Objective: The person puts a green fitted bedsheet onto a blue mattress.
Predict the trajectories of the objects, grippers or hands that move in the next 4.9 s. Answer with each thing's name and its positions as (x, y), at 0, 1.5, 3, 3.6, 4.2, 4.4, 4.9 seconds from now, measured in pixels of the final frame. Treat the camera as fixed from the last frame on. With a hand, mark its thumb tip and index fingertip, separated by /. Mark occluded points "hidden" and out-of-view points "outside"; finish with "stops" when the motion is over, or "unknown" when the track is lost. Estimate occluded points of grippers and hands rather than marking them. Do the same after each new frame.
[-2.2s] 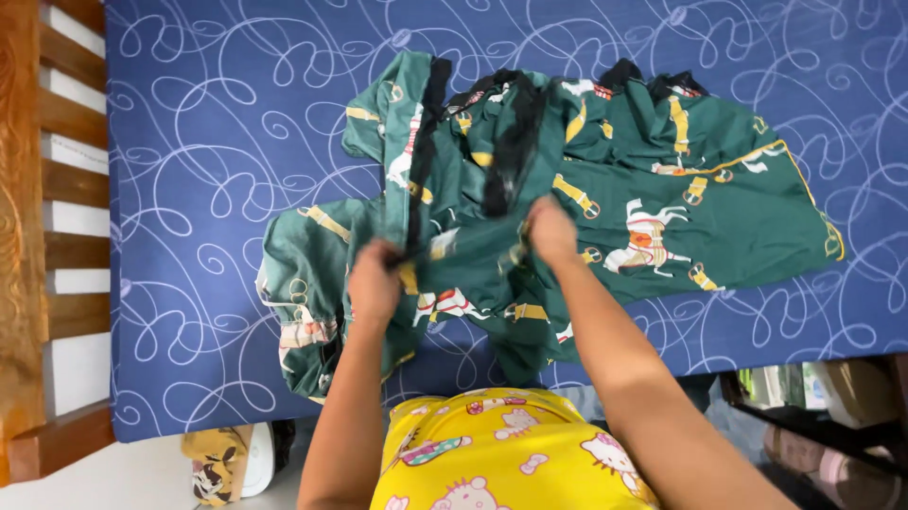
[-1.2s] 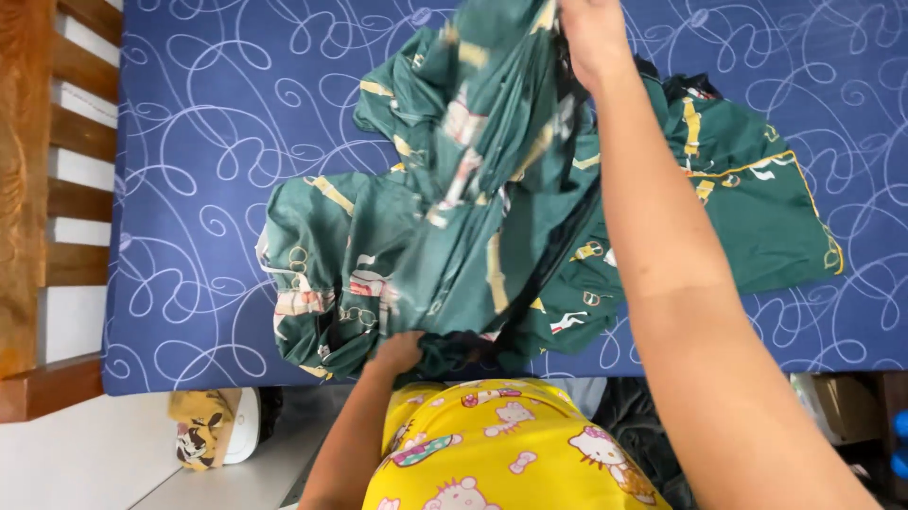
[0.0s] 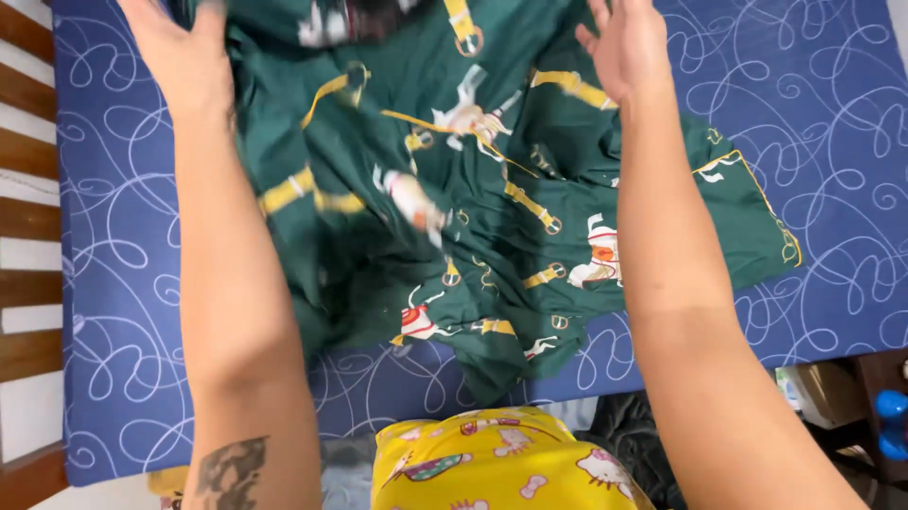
green fitted bedsheet with horse print: (454, 191) (428, 264) (344, 164) (290, 105) outside outside outside
left hand: (235, 32)/outside (270, 259)/(170, 210) outside/(33, 134) (127, 143)/(154, 146) outside outside outside
right hand: (604, 0)/outside (283, 183)/(303, 170) outside outside outside outside outside

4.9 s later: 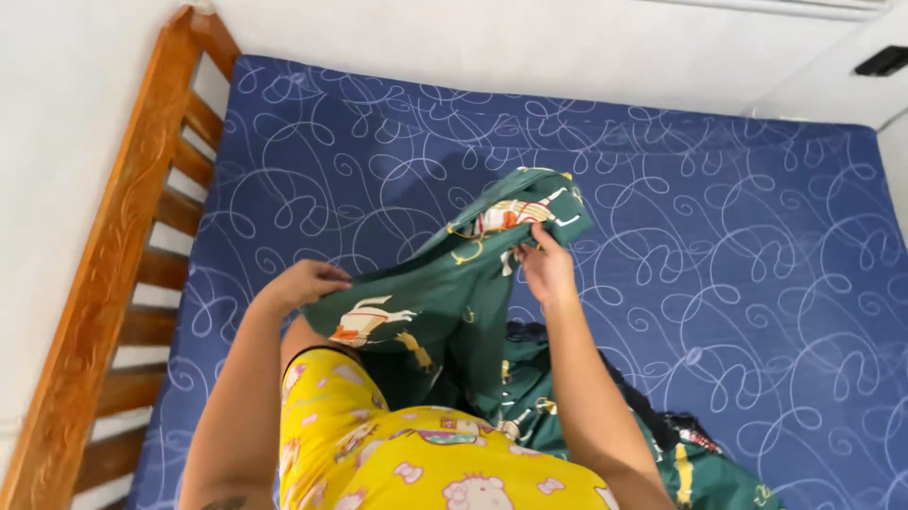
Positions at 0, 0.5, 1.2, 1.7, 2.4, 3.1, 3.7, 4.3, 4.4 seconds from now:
green fitted bedsheet with horse print: (475, 319) (394, 253) (362, 168) (369, 127) (363, 153) (349, 132) (343, 135) (325, 121) (331, 126)
left hand: (346, 283)/(344, 270) (303, 236)/(297, 234) (241, 127)/(253, 106) (258, 88)/(258, 72) (289, 160)/(289, 152) (314, 118)/(310, 116) (238, 79)/(243, 80) (222, 70)/(235, 73) (228, 82)/(237, 79)
right hand: (535, 226)/(527, 219) (452, 176)/(451, 165) (436, 162)/(447, 152) (363, 87)/(358, 82) (367, 132)/(366, 123) (297, 35)/(296, 36) (297, 46)/(296, 44) (280, 23)/(281, 32) (289, 33)/(291, 42)

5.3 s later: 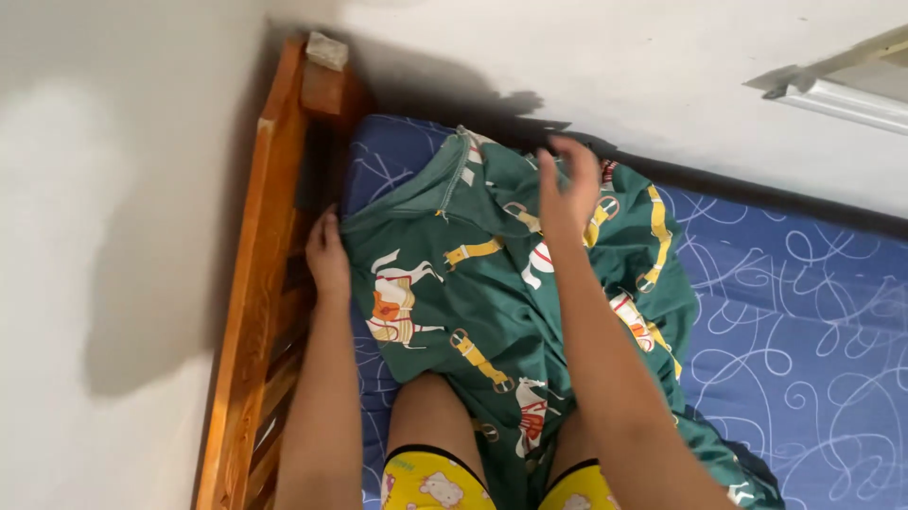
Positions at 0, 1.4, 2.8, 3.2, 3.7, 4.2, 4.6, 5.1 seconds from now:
green fitted bedsheet with horse print: (511, 290) (514, 266) (574, 374) (590, 410) (681, 443) (680, 418) (795, 423) (745, 395)
left hand: (334, 218)/(332, 206) (380, 133)/(352, 89) (563, 362)/(590, 323) (540, 371)/(568, 311) (684, 412)/(715, 362) (748, 371)/(756, 354) (886, 294)/(903, 272) (812, 384)/(844, 336)
right hand: (534, 154)/(552, 140) (462, 144)/(473, 107) (603, 350)/(650, 343) (636, 389)/(649, 376) (740, 381)/(747, 376) (717, 436)/(728, 430) outside (806, 455)/(837, 462)

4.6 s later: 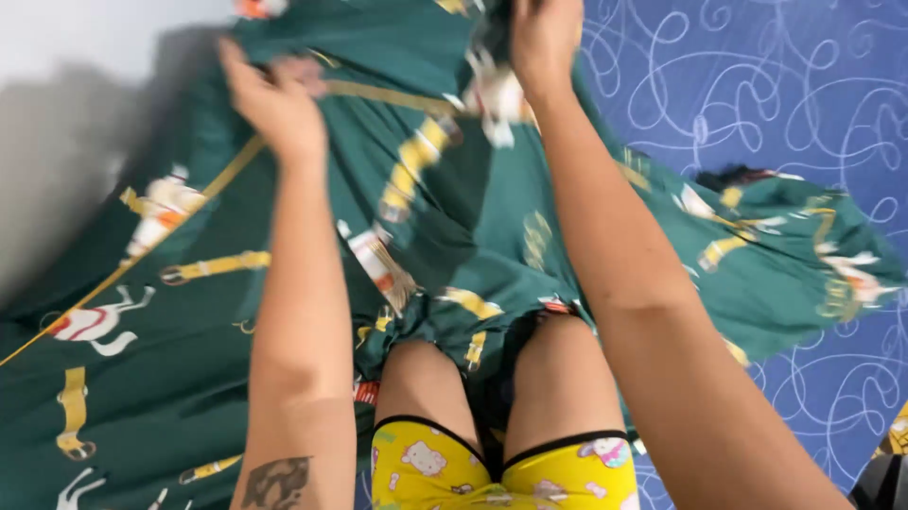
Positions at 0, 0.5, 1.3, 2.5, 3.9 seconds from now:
green fitted bedsheet with horse print: (411, 234) (425, 221) (529, 285) stops
left hand: (284, 62)/(252, 35) (424, 155)/(361, 106) (563, 148)/(548, 77) outside outside
right hand: (518, 6)/outside (566, 148)/(586, 120) (633, 87)/(648, 20) outside outside

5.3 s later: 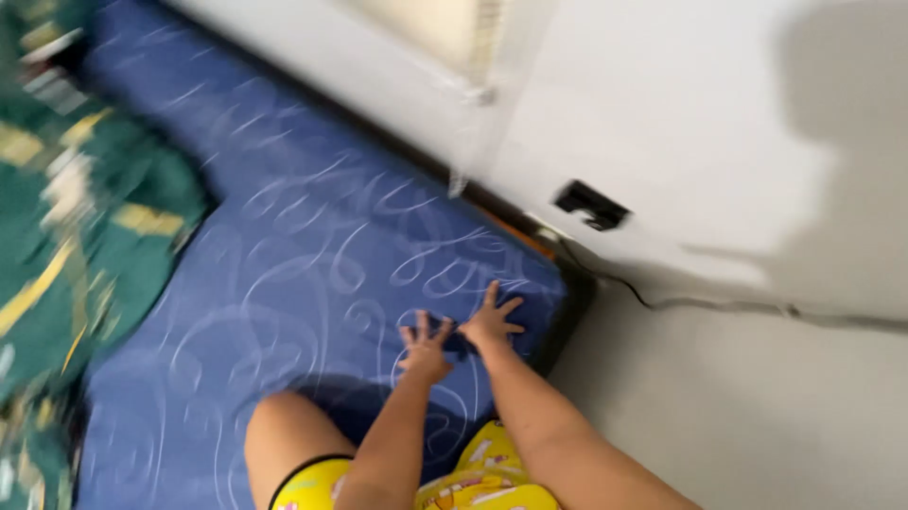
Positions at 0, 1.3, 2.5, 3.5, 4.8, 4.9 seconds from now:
green fitted bedsheet with horse print: (71, 241) (71, 241) (71, 241) (182, 331) (220, 292) (227, 279)
left hand: (449, 366)/(445, 315) (323, 429)/(295, 422) (309, 454)/(282, 424) (343, 446)/(335, 422) (414, 431)/(383, 381) (403, 418)/(377, 371)
right hand: (454, 327)/(496, 281) (384, 381)/(375, 337) (141, 405)/(144, 390) (328, 378)/(341, 359) (590, 256)/(571, 251) (584, 276)/(564, 272)

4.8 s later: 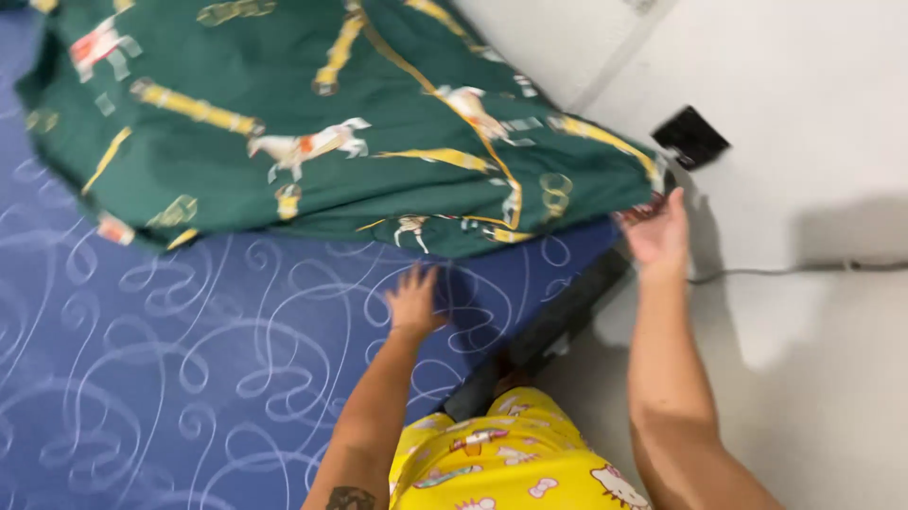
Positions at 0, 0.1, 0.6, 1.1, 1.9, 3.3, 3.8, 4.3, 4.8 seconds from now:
green fitted bedsheet with horse print: (312, 127) (323, 117) (345, 117) (383, 101) (372, 121) (332, 100) (361, 113) (389, 103) (445, 97)
left hand: (448, 320)/(434, 263) (437, 311)/(426, 257) (442, 274)/(428, 224) (482, 223)/(480, 222) (514, 294)/(507, 258) (410, 147)/(430, 138) (436, 156)/(459, 149) (509, 251)/(519, 253) (587, 222)/(571, 215)
right hand: (661, 194)/(640, 191) (651, 211)/(625, 214) (529, 220)/(528, 223) (663, 194)/(658, 193) (560, 246)/(585, 252) (521, 189)/(514, 189) (588, 217)/(582, 216) (586, 234)/(592, 228) (625, 202)/(623, 211)

